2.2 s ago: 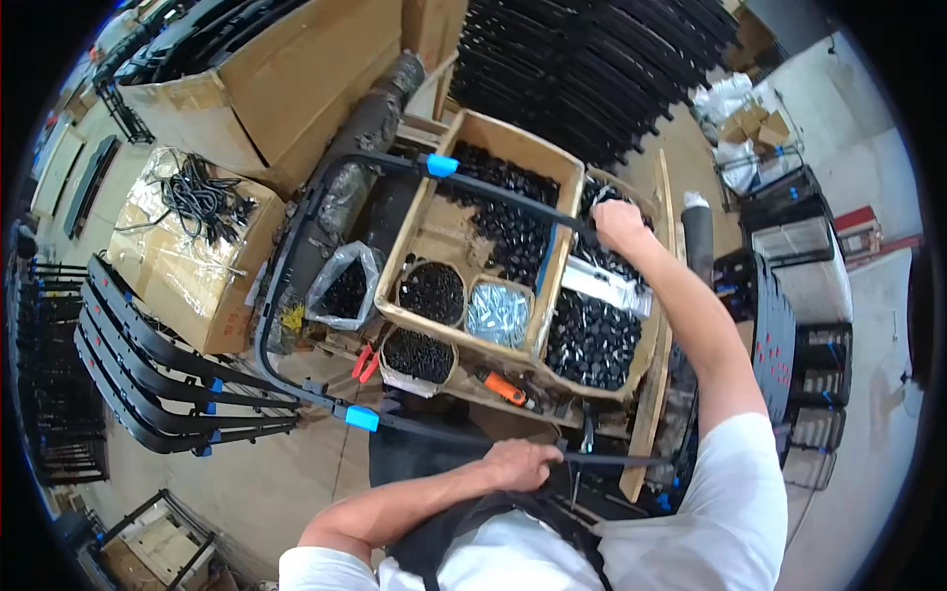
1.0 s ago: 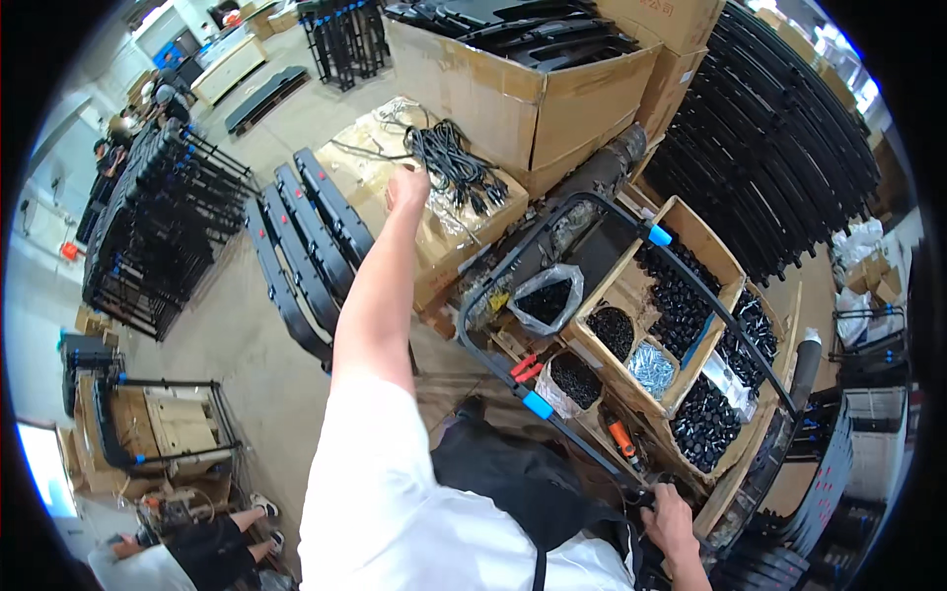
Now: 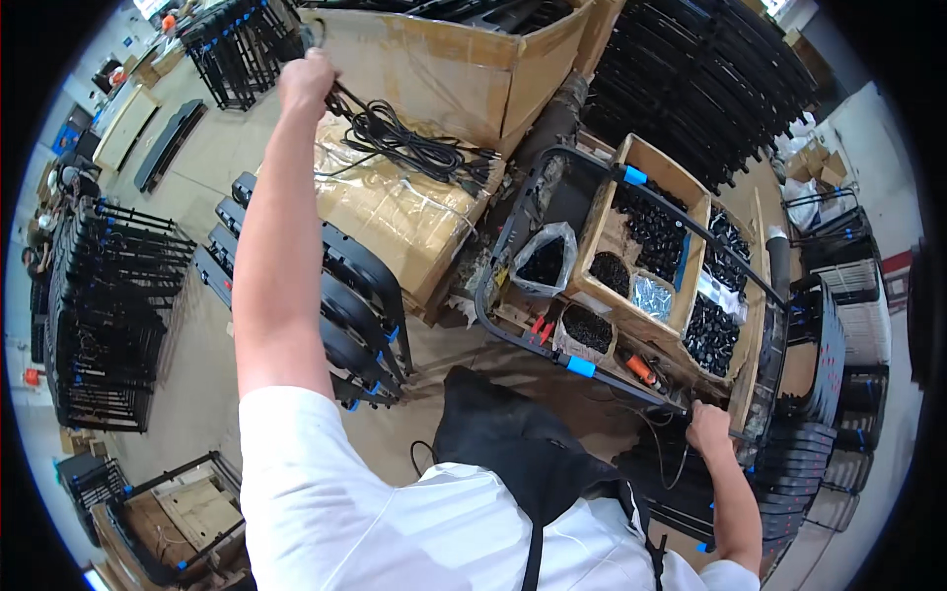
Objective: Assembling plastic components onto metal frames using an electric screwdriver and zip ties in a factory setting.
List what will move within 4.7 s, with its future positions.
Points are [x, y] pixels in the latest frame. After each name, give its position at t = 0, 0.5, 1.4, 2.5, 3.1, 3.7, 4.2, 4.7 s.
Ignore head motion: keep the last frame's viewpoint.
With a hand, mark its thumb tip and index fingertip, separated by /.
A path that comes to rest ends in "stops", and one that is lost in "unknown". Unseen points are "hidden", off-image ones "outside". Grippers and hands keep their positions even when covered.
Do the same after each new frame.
black power cord: [329, 86] [296, 35] [638, 260] [589, 326] [610, 376] [661, 417] [609, 463] [565, 430]
left hand: [325, 47]/[341, 66] outside/[250, 5] [607, 280]/[601, 282] [584, 347]/[575, 342] [587, 396]/[581, 383] [597, 360]/[601, 308] [580, 391]/[596, 380] [521, 405]/[544, 384]
right hand: [700, 421]/[702, 417] [695, 426]/[704, 413] [698, 440]/[701, 435] [680, 427]/[691, 414] [657, 292]/[636, 290] [665, 428]/[645, 438] [624, 472]/[605, 484] [583, 444]/[571, 455]

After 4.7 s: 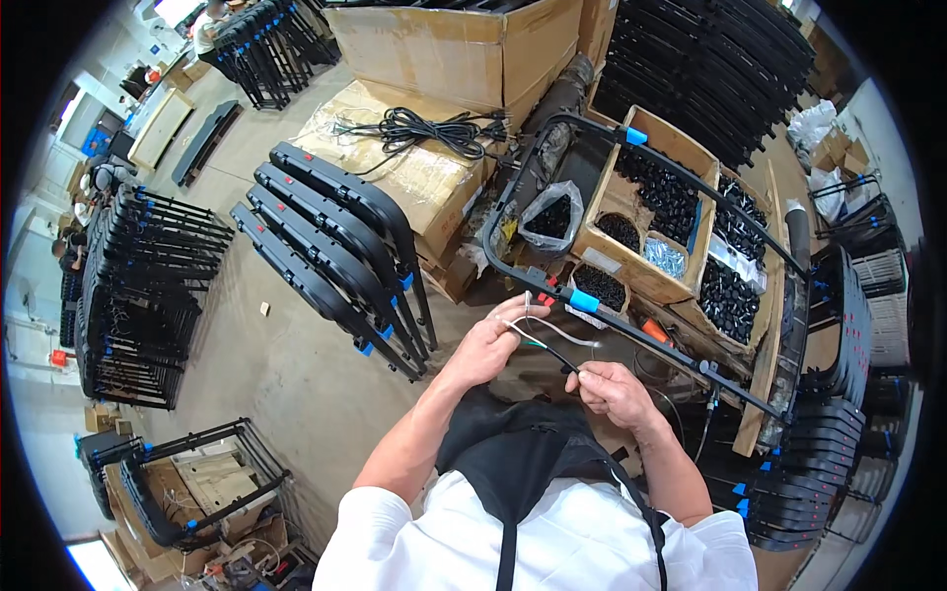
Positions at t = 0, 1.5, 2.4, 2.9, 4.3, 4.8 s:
black power cord: [561, 359] [526, 341] [523, 341] [516, 337] [506, 309] [519, 271]
left hand: [518, 335]/[541, 315] [514, 299]/[514, 312] [509, 300]/[511, 311] [503, 297]/[508, 307] [484, 340]/[491, 345] [507, 307]/[515, 314]
right hand: [582, 376]/[571, 391] [536, 356]/[527, 369] [532, 361]/[521, 371] [521, 356]/[509, 364] [583, 231]/[572, 238] [524, 232]/[523, 244]

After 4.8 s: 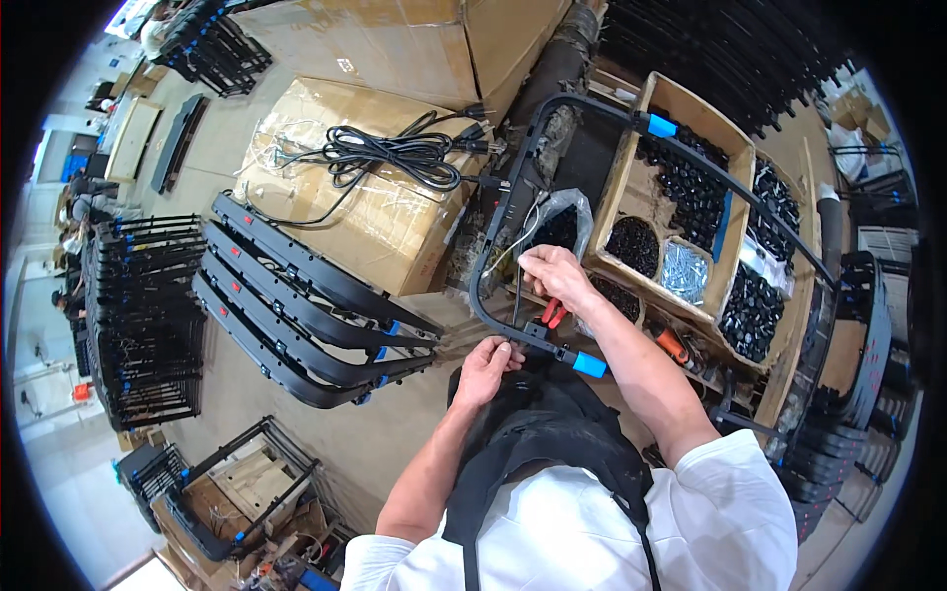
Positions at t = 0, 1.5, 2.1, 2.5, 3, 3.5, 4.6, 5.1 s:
black power cord: [518, 303] [526, 294] [514, 331] [512, 334] [498, 346] [489, 350] [491, 350] [510, 347]
right hand: [521, 259]/[521, 269] [562, 241]/[567, 239] [549, 370]/[549, 362] [516, 342]/[507, 338] [514, 350]/[510, 338] [511, 347]/[508, 335] [505, 359]/[504, 352] [552, 307]/[583, 295]

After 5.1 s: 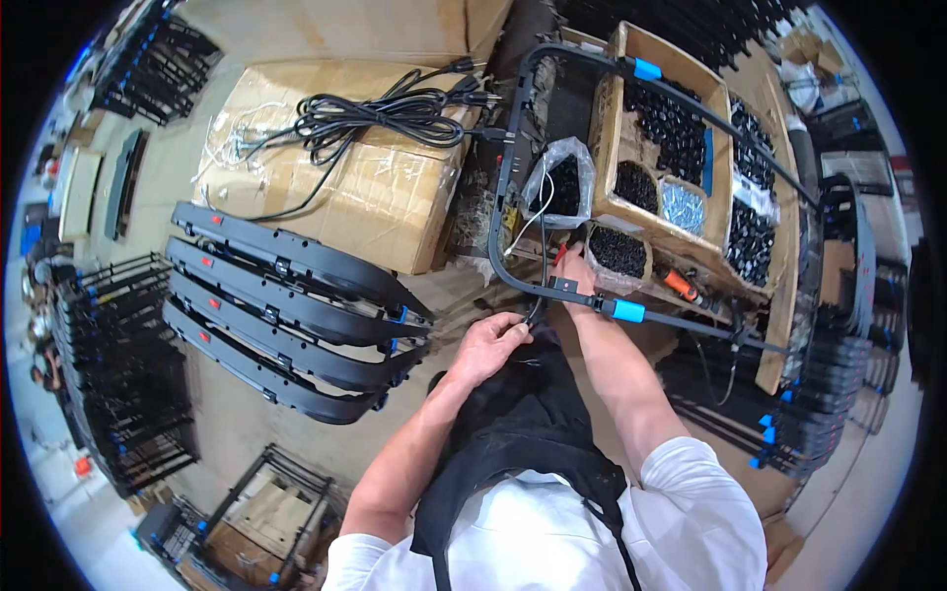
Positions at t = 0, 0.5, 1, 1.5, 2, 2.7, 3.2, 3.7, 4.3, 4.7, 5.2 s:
red-handled pliers: [562, 254] [556, 342] [537, 347] [540, 354] [527, 341] [535, 332] [564, 289] [545, 266] [566, 258] stops
black vented plastic cover: hidden hidden hidden hidden hidden hidden hidden hidden hidden [602, 140] [552, 149]
left hand: [525, 328]/[526, 324] [527, 316]/[535, 318] [517, 311]/[524, 314] [512, 275]/[503, 271] [553, 244]/[531, 243] [555, 235]/[533, 239] [547, 236]/[525, 240] outside outside [576, 270]/[585, 221] [428, 112]/[461, 116]
right hand: [552, 266]/[581, 249] [549, 358]/[555, 333] [539, 376]/[553, 324] [535, 375]/[548, 324] [516, 362]/[541, 318] [530, 353]/[549, 312] [546, 294]/[549, 291] [543, 261]/[542, 277] [707, 204]/[670, 186] [608, 122]/[594, 113] [568, 149]/[557, 136]

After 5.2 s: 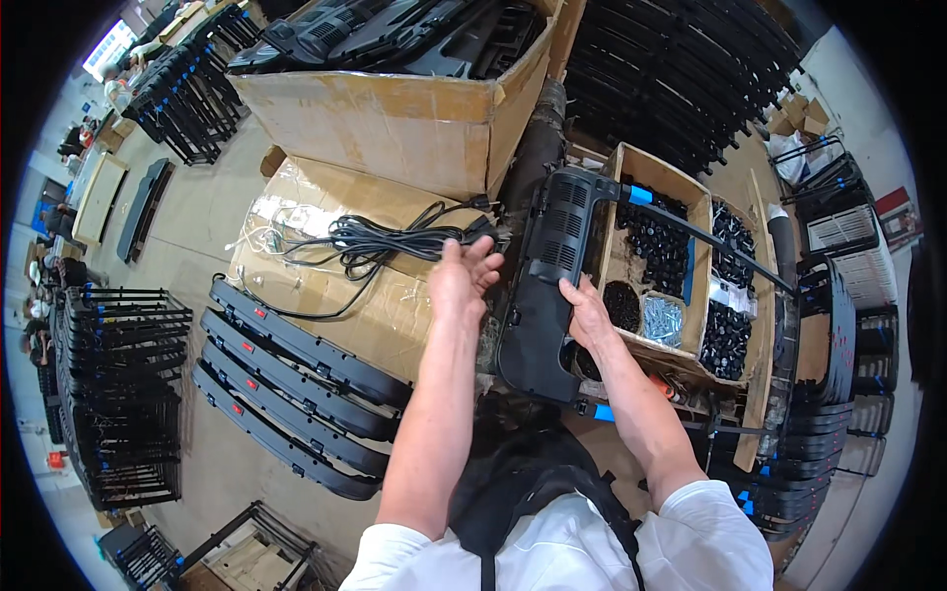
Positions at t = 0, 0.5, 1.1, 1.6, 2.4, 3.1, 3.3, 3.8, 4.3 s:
bundle of black power cords: [392, 241] [368, 240] [341, 240] [366, 247] stops
orange power screwdriver: [658, 384] [658, 384] [658, 384] [658, 384] [665, 411] [731, 463] [737, 424] [686, 348] [629, 276]
left hand: [445, 241]/[473, 247] [391, 238]/[375, 259] [446, 230]/[425, 208] [580, 376]/[598, 371] [588, 364]/[583, 364] [651, 370]/[656, 373] [644, 360]/[649, 359] [575, 325]/[587, 328] [539, 279]/[555, 284]
right hand: [561, 279]/[553, 264] [556, 284]/[545, 278] [646, 349]/[636, 337] [633, 401]/[623, 402] [656, 400]/[653, 391] [707, 458]/[730, 437] [714, 424]/[736, 396] [657, 360]/[670, 318] [605, 297]/[615, 253]

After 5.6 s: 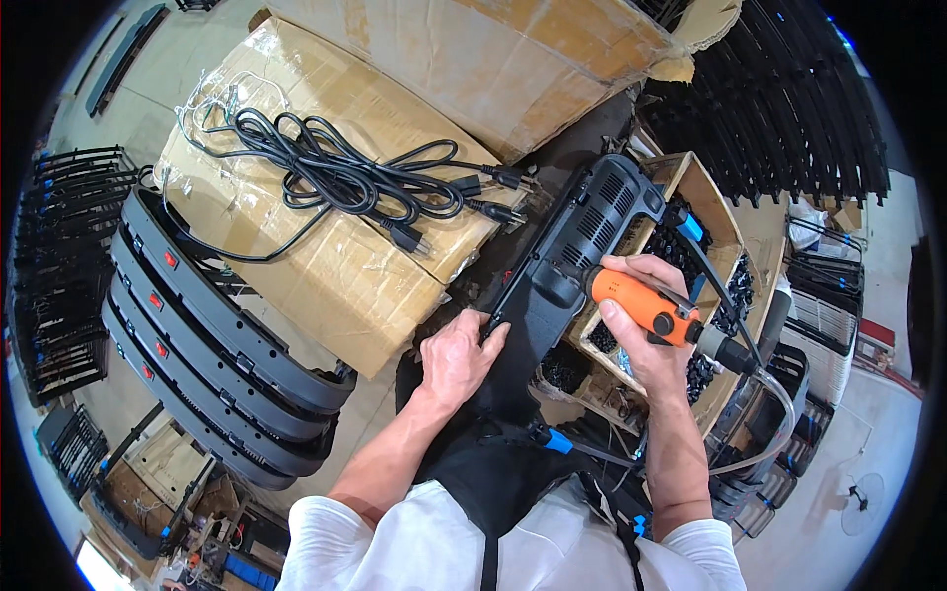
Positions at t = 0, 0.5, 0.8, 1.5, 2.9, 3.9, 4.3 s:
orange power screwdriver: [645, 307] [642, 304] [634, 303] [616, 293] [653, 330] [622, 513] [595, 511]
left hand: [503, 330]/[481, 325] [505, 335]/[485, 328] [507, 337]/[487, 330] [510, 336]/[489, 328] [484, 342]/[486, 338] [522, 444]/[531, 443] [511, 427]/[519, 436]
right hand: [604, 307]/[633, 261] [601, 304]/[626, 258] [596, 304]/[620, 260] [578, 300]/[593, 255] [611, 333]/[641, 283] [598, 514]/[628, 489] [569, 509]/[597, 487]

